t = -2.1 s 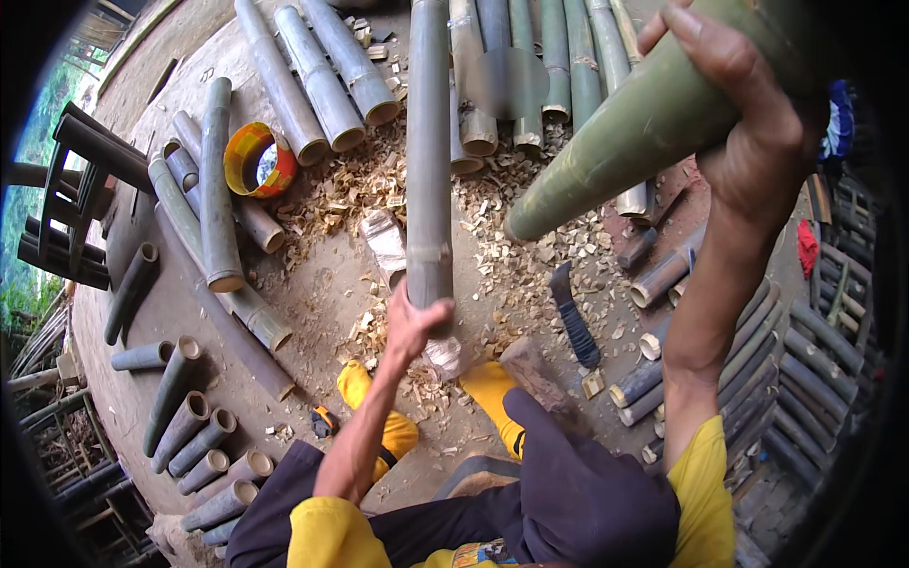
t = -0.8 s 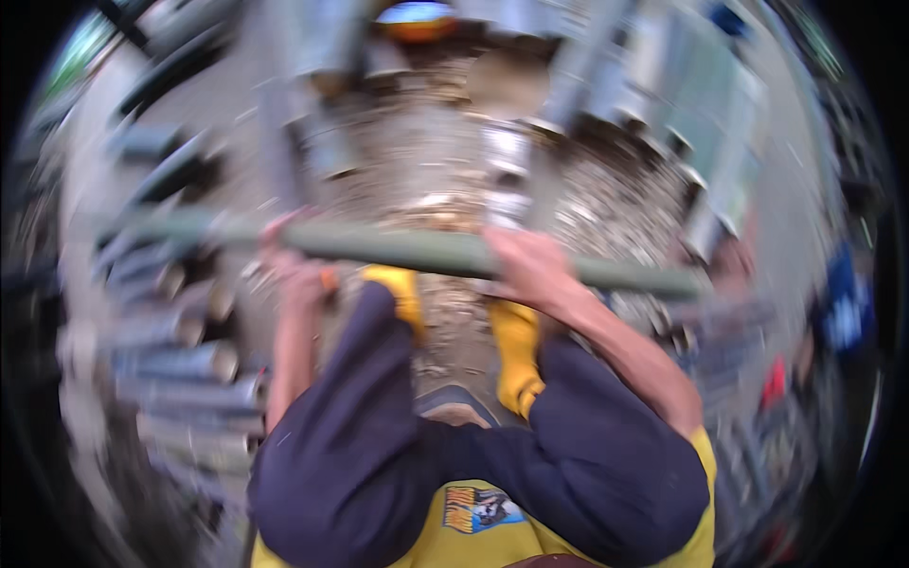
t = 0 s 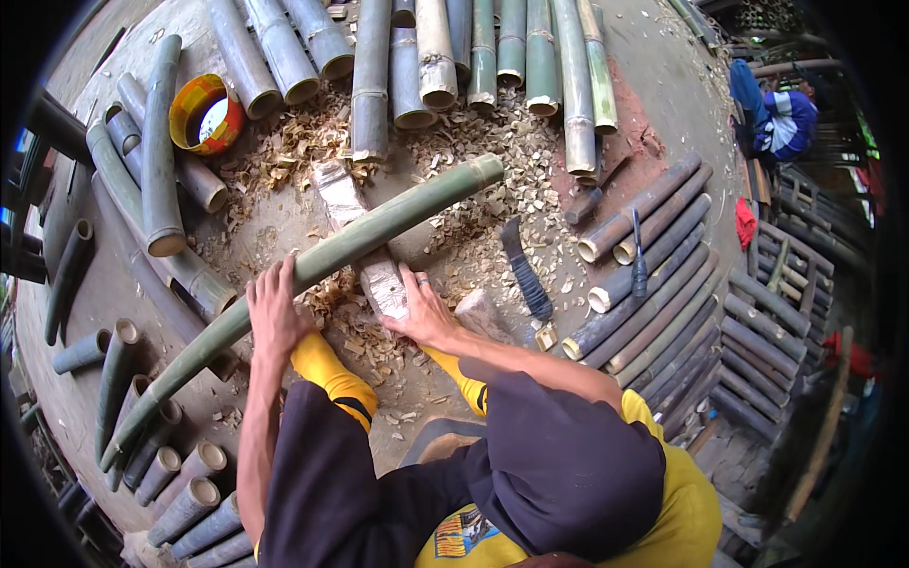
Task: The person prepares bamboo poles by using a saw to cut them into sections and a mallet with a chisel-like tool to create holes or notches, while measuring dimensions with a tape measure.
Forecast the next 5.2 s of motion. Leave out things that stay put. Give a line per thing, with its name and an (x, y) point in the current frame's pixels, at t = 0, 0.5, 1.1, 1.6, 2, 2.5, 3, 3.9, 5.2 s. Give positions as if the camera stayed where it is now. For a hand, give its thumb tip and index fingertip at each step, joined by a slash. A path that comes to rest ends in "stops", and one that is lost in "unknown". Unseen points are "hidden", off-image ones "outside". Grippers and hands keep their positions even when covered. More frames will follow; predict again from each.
long green bamboo pole: (295, 275) (293, 314) (286, 331) (281, 312) (327, 309) (243, 324) (247, 342) (261, 332) (221, 332)
pale wooden support block: (365, 248) (372, 268) (363, 279) (360, 289) stops
hand saw with white and red handle: hidden hidden hidden (670, 419) (670, 419) (665, 406) (712, 388) (531, 251) (479, 245)
left hand: (304, 310)/(290, 263) (278, 345)/(268, 315) (258, 352)/(253, 328) (268, 351)/(249, 307) (315, 313)/(317, 256) (389, 252)/(378, 207) (392, 258)/(376, 226) (369, 142)/(370, 165) (315, 274)/(293, 247)
right hand: (386, 321)/(409, 267) (396, 342)/(412, 290) (397, 351)/(407, 301) (549, 348)/(555, 333) (602, 430)/(619, 420) (623, 438)/(636, 427) (671, 428)/(679, 426) (575, 384)/(592, 346) (549, 423)/(559, 390)

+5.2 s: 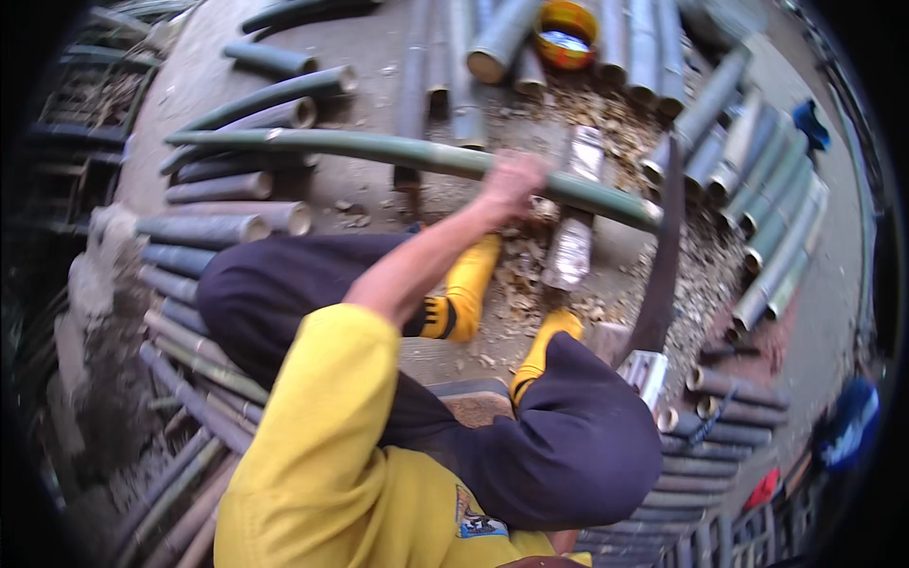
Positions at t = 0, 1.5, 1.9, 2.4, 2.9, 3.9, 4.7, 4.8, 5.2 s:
long green bamboo pole: (419, 155) (470, 168) (472, 171) (468, 169) (465, 170) (462, 172) (468, 173) (456, 172) (459, 174)
hand saw with white and red handle: (662, 284) (610, 308) (600, 322) (607, 291) (622, 230) (602, 307) (615, 260) (594, 329) (596, 311)
left hand: (528, 195)/(536, 163) (584, 211)/(588, 181) (593, 201)/(582, 185) (578, 219)/(583, 185) (572, 215)/(578, 190) (569, 213)/(574, 191) (569, 217)/(577, 194) stops
right hand: (591, 452)/(617, 434) (578, 404)/(599, 386) (572, 433)/(592, 417) (579, 397)/(595, 377) (588, 342)/(596, 335) (576, 404)/(586, 395) (580, 367)/(590, 360) (566, 433)/(578, 422) (572, 414)/(582, 405)

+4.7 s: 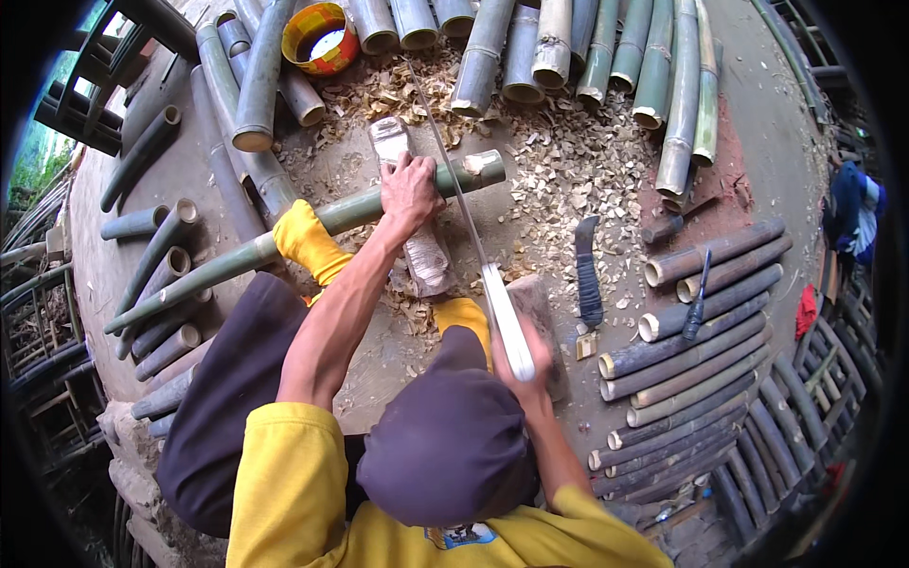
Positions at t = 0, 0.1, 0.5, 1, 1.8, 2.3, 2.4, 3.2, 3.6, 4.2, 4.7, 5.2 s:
long green bamboo pole: (315, 223) (306, 228) (309, 228) (309, 230) (319, 228) (313, 237) (312, 235) (312, 237) (311, 235) (274, 254) stops
hand saw with white and red handle: (473, 230) (493, 308) (486, 288) (494, 310) (490, 268) (501, 327) (503, 328) (503, 322) (501, 312) (502, 297) (603, 341) (721, 359)
short green bamboo piece: hidden hidden hidden hidden hidden hidden hidden hidden hidden (480, 181) (549, 85) (390, 116)
left hand: (428, 199)/(423, 173) (426, 203)/(419, 176) (431, 202)/(422, 173) (430, 198)/(422, 175) (441, 170)/(432, 140) (488, 185)/(491, 181) (490, 184)/(493, 180) (489, 182)/(491, 178) (489, 188)/(493, 182) (490, 185)/(493, 181) (576, 65)/(572, 72) (369, 66)/(378, 81)
right hand: (503, 350)/(509, 337) (521, 418)/(528, 402) (520, 396)/(526, 382) (524, 412)/(532, 399) (510, 377)/(526, 344) (527, 422)/(538, 394) (530, 420)/(540, 391) (529, 416)/(539, 386) (533, 421)/(541, 393) (516, 374)/(525, 345) (585, 402)/(602, 381) (674, 401)/(693, 393)

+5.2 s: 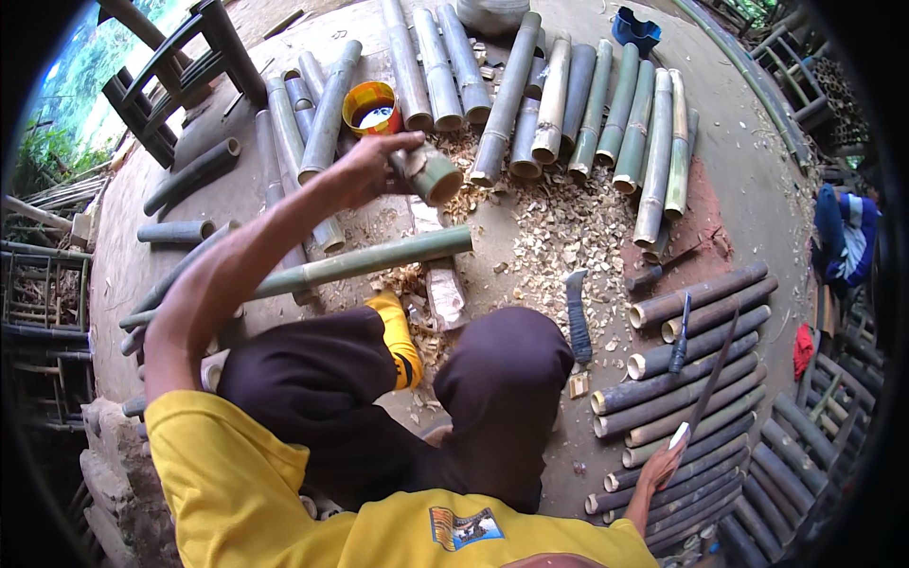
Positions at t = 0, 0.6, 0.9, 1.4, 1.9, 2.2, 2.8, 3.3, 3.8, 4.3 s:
long grey bamboo pole: (507, 97) (507, 97) (507, 97) (507, 97) (507, 97) (507, 97) (503, 130) (493, 178) (495, 182) (490, 160)
hand saw with white and red handle: (709, 386) (692, 375) stops
short green bamboo piece: (428, 172) (527, 229) (584, 235) (598, 158) (542, 153) (538, 148) (547, 146) (497, 140) (497, 141) (558, 183)
pale tan-green bamboo pole: (552, 99) (552, 99) (552, 99) (541, 100) (524, 177) (523, 174) (543, 128) stops
left hand: (418, 136)/(421, 148) (509, 181)/(501, 184) (509, 160)/(493, 136) (545, 188)/(537, 194) (507, 297)/(506, 295) (512, 284)/(505, 278) (491, 216)/(493, 217) (490, 289)/(494, 284) (486, 287)/(489, 284) (478, 280)/(467, 260)
right hand: (669, 437)/(687, 427) (510, 249)/(526, 220) (572, 238)/(576, 224) (597, 157)/(611, 146) (533, 159)/(551, 135) (526, 156)/(547, 130) (530, 145)/(558, 121) (482, 149)/(500, 124) (494, 160)/(499, 135) (549, 187)/(573, 175)

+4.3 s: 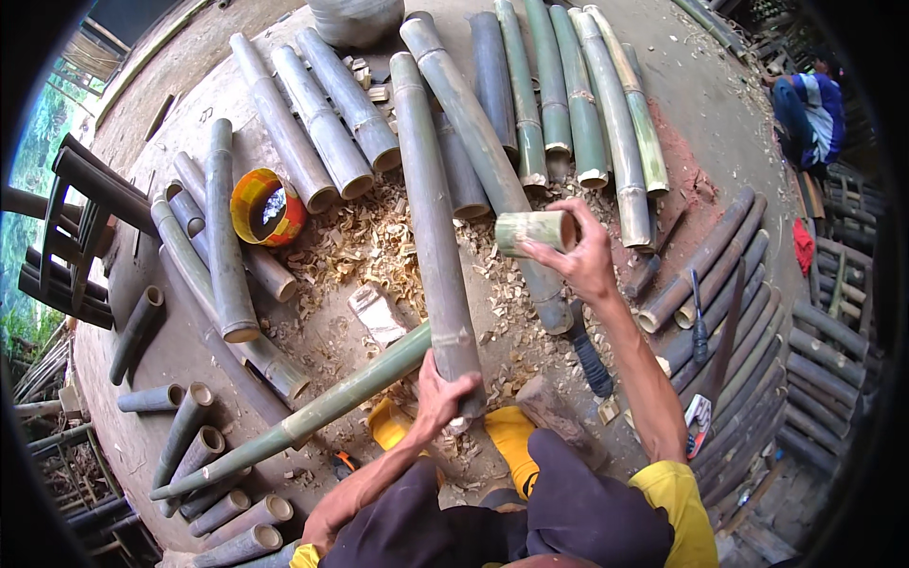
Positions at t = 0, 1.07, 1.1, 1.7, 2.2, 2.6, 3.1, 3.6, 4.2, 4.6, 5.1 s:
long green bamboo pole: (308, 420) (308, 420) (308, 420) (304, 421) (305, 415) (313, 409) (314, 415) (331, 417) stops
long grey bamboo pole: (435, 227) (425, 170) stops
pale wooden support block: (398, 341) (398, 341) (398, 341) (398, 341) (398, 341) (398, 341) (408, 381) (415, 371) stops
short green bamboo piece: (534, 233) (519, 285) (507, 268) hidden hidden hidden hidden hidden hidden hidden hidden
pale tan-green bamboo pole: (487, 159) (487, 159) (487, 159) (487, 159) (506, 203) (544, 147) (545, 127) stops
yellow and black tape measure: (342, 464) (342, 464) (342, 464) (342, 464) (342, 464) (342, 464) (342, 464) (346, 459) (339, 462) (338, 423) (349, 424)
grey bamboo section with two holes: (457, 159) (457, 159) (457, 159) (457, 159) (457, 159) (457, 159) (457, 159) (457, 159) (457, 159) (417, 155) (476, 178)
left hand: (475, 376)/(453, 344) (393, 300)/(385, 276) (384, 318)/(375, 295) (332, 422)/(299, 387) (319, 426)/(304, 398) (323, 416)/(307, 393) (333, 411)/(319, 393) (375, 463)/(351, 448) (332, 473)/(328, 444) (332, 416)/(333, 397) (332, 411)/(346, 400)
right hand: (525, 246)/(549, 212) (502, 281)/(522, 260) (493, 270)/(514, 251) (521, 272)/(549, 214) (524, 288)/(544, 262) (552, 183)/(577, 164) (442, 436)/(458, 376) (473, 224)/(492, 183) (408, 265)/(404, 236) (426, 200)/(439, 161) (490, 254)/(533, 227)

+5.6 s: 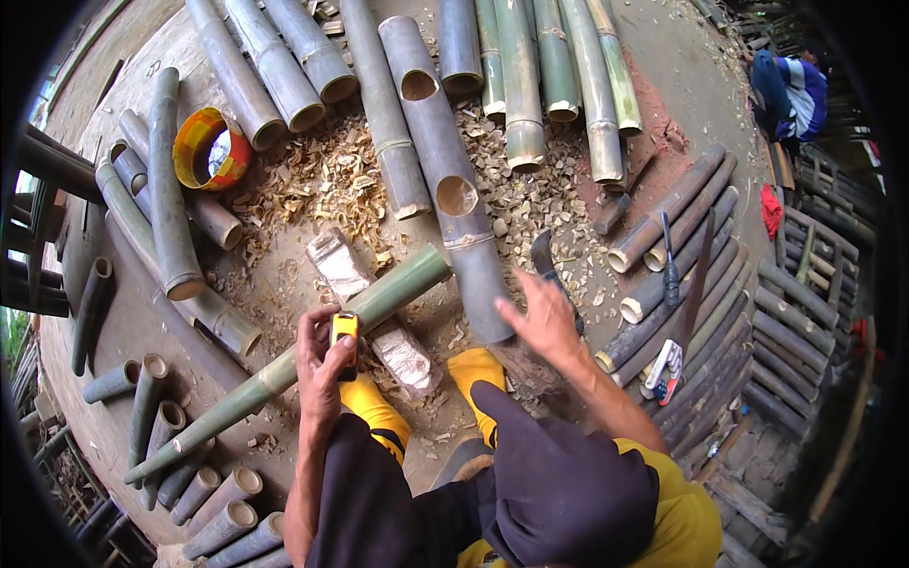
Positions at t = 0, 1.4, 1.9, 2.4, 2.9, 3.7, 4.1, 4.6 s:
yellow and black tape measure: (344, 345) (347, 114) (404, 59) (409, 58) (409, 56) stops
left hand: (343, 339)/(330, 308) (352, 135)/(347, 131) (412, 78)/(407, 62) (407, 74)/(418, 58) (406, 76)/(417, 61) (410, 74)/(413, 55) stops
right hand: (502, 306)/(521, 276) (456, 209)/(458, 207) (461, 215)/(466, 218) (460, 219)/(465, 219) stops

